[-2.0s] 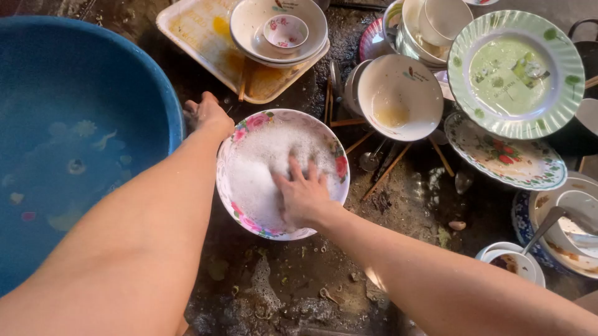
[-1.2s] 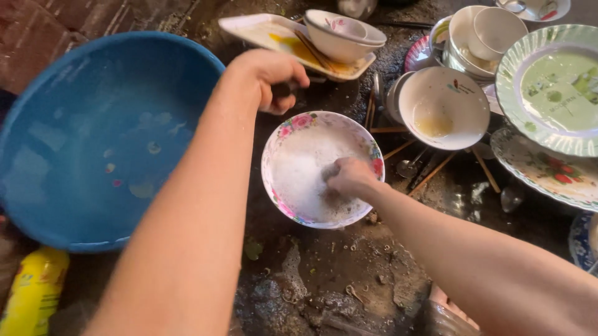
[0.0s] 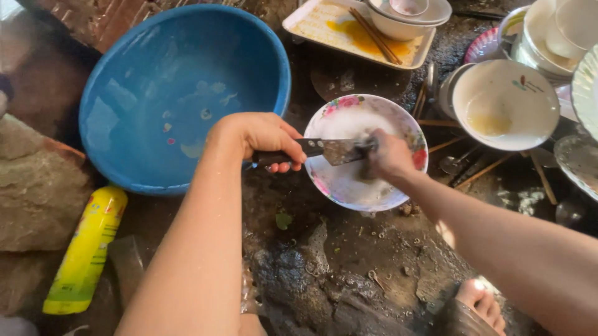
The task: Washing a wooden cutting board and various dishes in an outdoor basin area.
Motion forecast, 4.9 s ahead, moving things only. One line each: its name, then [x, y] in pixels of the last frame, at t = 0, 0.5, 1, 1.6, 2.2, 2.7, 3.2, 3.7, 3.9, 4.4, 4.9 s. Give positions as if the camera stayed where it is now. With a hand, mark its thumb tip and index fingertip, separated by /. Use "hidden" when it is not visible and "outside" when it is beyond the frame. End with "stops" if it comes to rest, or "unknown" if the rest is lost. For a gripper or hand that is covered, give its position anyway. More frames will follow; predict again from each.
cleaver knife with dark handle: [313, 149] [313, 143] [309, 148] [307, 146] [292, 130] [310, 132] [316, 129] [320, 133] [321, 136] [292, 152] [298, 167]
grey soapy scrubbing pad: [368, 151] [346, 143] [335, 148] [329, 149] [371, 149] hidden hidden hidden hidden [366, 168] [324, 164]
left hand: [300, 157]/[303, 158] [303, 153]/[303, 154] [298, 155]/[299, 156] [296, 154]/[300, 151] [272, 137]/[275, 134] [276, 148]/[290, 130] [282, 159]/[284, 157] [302, 156]/[292, 159] [307, 160]/[301, 167] [286, 166]/[273, 172] [298, 180]/[284, 184]
right hand: [376, 149]/[373, 137] [347, 141]/[350, 134] [343, 146]/[342, 139] [335, 145]/[339, 139] [369, 149]/[376, 145] [359, 126]/[356, 133] [365, 111]/[366, 117] [369, 89]/[368, 102] [379, 87]/[364, 98] [358, 174]/[366, 156] [335, 152]/[337, 151]

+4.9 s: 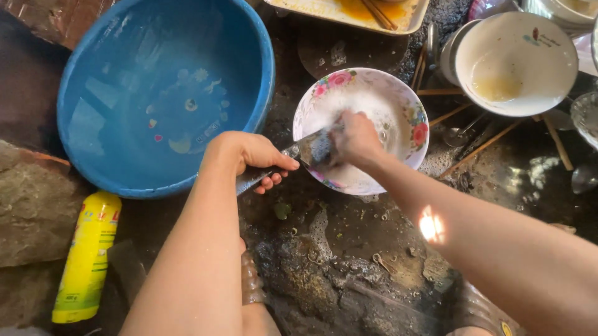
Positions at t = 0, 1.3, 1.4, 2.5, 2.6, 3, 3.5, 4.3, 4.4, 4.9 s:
cleaver knife with dark handle: [294, 155] [314, 148] [317, 151] [306, 153] [305, 153] [275, 125] [308, 111] [244, 76] [224, 89] [159, 105]
grey soapy scrubbing pad: [325, 147] [373, 123] [380, 124] [359, 126] [374, 124] [369, 124] hidden hidden hidden hidden
left hand: [296, 169]/[281, 174] [306, 176]/[296, 168] [307, 174]/[298, 167] [297, 176]/[286, 174] [294, 175]/[283, 172] [264, 150]/[251, 153] [302, 137]/[293, 134] [255, 82]/[264, 98] [231, 83]/[239, 99] [185, 91]/[193, 92]
right hand: [335, 134]/[338, 132] [380, 128]/[385, 107] [390, 124]/[399, 112] [355, 123]/[368, 106] [373, 125]/[384, 112] [383, 133]/[389, 111] [378, 68]/[364, 74] [336, 50]/[327, 54] [339, 74]/[329, 75] [345, 81]/[339, 87]

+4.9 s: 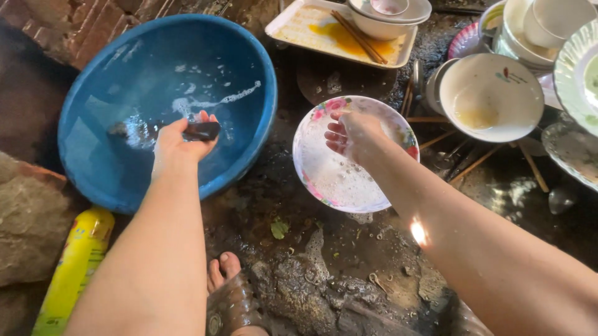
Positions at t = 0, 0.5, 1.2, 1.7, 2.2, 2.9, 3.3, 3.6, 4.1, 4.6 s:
cleaver knife with dark handle: [163, 131] [202, 131] stops
grey soapy scrubbing pad: hidden hidden [380, 182] [380, 182] [369, 147] [376, 77] [392, 98] [330, 63] [395, 104] [371, 113]
round dark wooden cutting board: [346, 77] [346, 77] [387, 87] [387, 79] [380, 71] [350, 84] [339, 94] [352, 90] [356, 100] [354, 79]
left hand: [189, 119]/[196, 120] [192, 108]/[177, 121] [337, 101]/[339, 111] [345, 80]/[345, 87] [331, 54]/[321, 61] [307, 31]/[303, 44] [320, 40]/[306, 54] [311, 43]/[296, 67] [342, 54]/[323, 80] [323, 39]/[303, 63]
right hand: [336, 117]/[331, 122] [351, 136]/[350, 126] [412, 112]/[406, 122] [411, 101]/[400, 110] [365, 146]/[372, 140] [368, 76]/[356, 84] [384, 95]/[396, 85] [330, 77]/[344, 56] [389, 105]/[404, 98] [374, 112]/[389, 109]

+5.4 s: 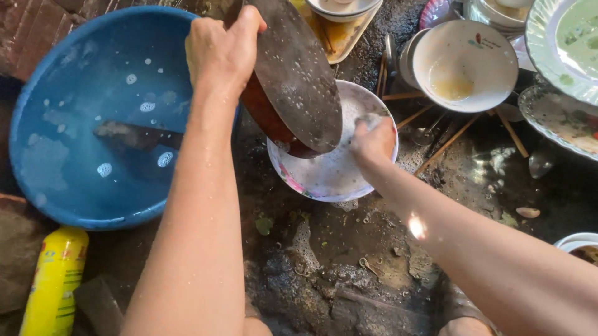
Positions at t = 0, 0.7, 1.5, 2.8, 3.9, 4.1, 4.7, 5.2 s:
grey soapy scrubbing pad: [368, 126] [369, 89] [337, 136] [295, 46] [340, 138] [351, 124] [360, 63] [365, 115]
round dark wooden cutting board: [288, 77] [298, 97] [263, 90] [293, 91] [293, 80] [312, 71] [300, 88] [279, 64]
left hand: [256, 17]/[245, 40] [272, 34]/[266, 59] [238, 29]/[223, 56] [267, 30]/[254, 57] [275, 14]/[268, 37] [294, 41]/[284, 38] [280, 52]/[266, 81] [246, 21]/[237, 49]
right hand: [356, 114]/[372, 111] [375, 75]/[381, 80] [326, 143]/[345, 105] [284, 35]/[287, 21] [340, 117]/[325, 120] [355, 92]/[334, 100] [337, 57]/[350, 46] [355, 99]/[366, 96]

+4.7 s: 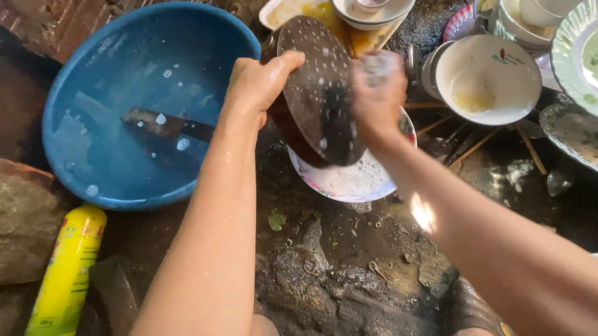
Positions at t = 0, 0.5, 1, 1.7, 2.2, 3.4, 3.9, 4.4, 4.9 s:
grey soapy scrubbing pad: [376, 69] [378, 121] [365, 81] [359, 112] [383, 24] [319, 53] [399, 112] outside [289, 54]
round dark wooden cutting board: [316, 91] [297, 67] [311, 85] [325, 113] [336, 112] [300, 82] [320, 67] [325, 47] [313, 70]
left hand: [298, 55]/[283, 83] [268, 24]/[257, 51] [301, 42]/[286, 71] [326, 66]/[308, 64] [323, 71]/[314, 91] [290, 56]/[279, 93] [267, 59]/[280, 72] outside/[320, 1] [265, 41]/[286, 35]
right hand: [353, 62]/[367, 52] [368, 105]/[380, 102] [361, 77]/[364, 71] [369, 76]/[374, 76] [370, 16]/[375, 12] [308, 45]/[321, 48] [421, 45]/[373, 83] [320, 28]/outside [288, 64]/[277, 29]

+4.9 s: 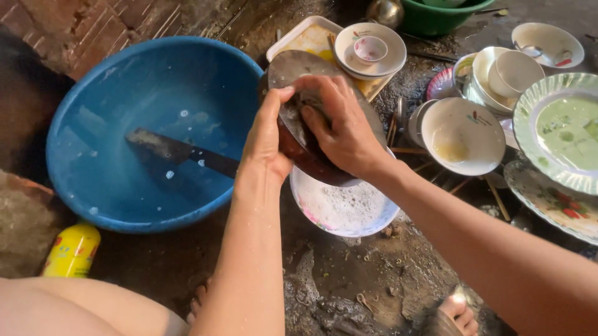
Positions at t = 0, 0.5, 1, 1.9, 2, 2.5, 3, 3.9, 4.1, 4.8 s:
grey soapy scrubbing pad: [308, 103] [314, 105] [377, 156] [298, 164] [291, 161] [289, 156] [286, 152] hidden hidden hidden
round dark wooden cutting board: [322, 117] [323, 124] [297, 116] [301, 116] [297, 114] [296, 100] [281, 89] [302, 81] [311, 75] [322, 79]
left hand: [286, 89]/[302, 84] [297, 109]/[307, 107] [293, 94]/[290, 101] [216, 166]/[233, 171] [226, 175]/[235, 180] [28, 307]/[40, 311] outside outside outside outside
right hand: [305, 111]/[302, 82] [309, 105]/[311, 93] [374, 152]/[375, 146] [298, 129]/[289, 135] [294, 129]/[284, 136] [295, 123]/[285, 129] [293, 110]/[285, 124] [308, 102]/[297, 113] [317, 100]/[305, 108] [313, 89]/[303, 101]

